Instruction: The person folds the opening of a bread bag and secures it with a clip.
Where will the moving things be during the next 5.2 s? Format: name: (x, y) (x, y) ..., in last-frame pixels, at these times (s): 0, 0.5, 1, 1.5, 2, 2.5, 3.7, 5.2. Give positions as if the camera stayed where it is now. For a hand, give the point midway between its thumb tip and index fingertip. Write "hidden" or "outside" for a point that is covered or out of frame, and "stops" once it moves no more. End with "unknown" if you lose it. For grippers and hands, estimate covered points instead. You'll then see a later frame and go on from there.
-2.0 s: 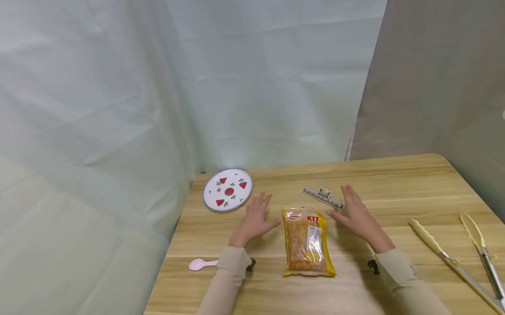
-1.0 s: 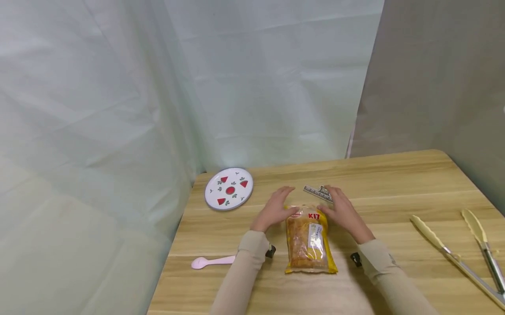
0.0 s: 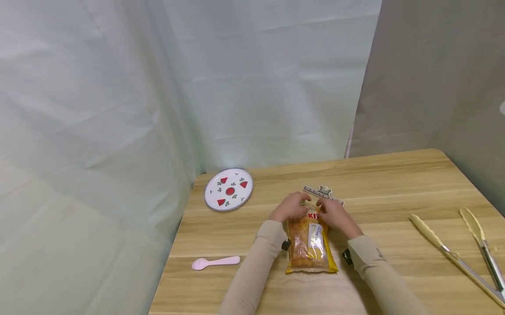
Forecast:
right hand: (309, 210) (311, 212) (311, 211) (312, 215) (313, 219) stops

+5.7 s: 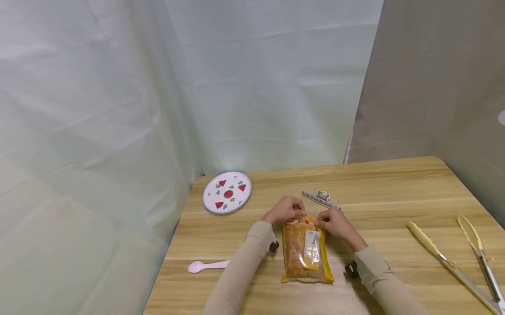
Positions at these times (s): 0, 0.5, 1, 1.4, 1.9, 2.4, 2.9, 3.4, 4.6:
wide metal clip: (321, 199) (321, 199) (321, 199) (321, 199) (321, 200) (321, 200) (322, 200) (323, 199) (333, 216)
right hand: (307, 225) (309, 224) (310, 224) (313, 215) (318, 197) (316, 193) (315, 196) (316, 196) (327, 211)

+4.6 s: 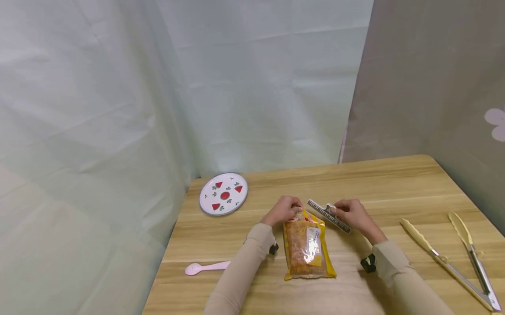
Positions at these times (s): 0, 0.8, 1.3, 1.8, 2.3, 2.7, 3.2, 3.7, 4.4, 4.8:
wide metal clip: (329, 215) (326, 218) (323, 220) (323, 221) (324, 221) (323, 219) (324, 220) (324, 220) (312, 212) (310, 211)
left hand: (294, 210) (293, 207) (293, 207) (294, 208) (289, 206) (282, 204) stops
right hand: (323, 210) (321, 212) (318, 215) (318, 218) (317, 216) (316, 216) (318, 216) (318, 215) (306, 208) (305, 208)

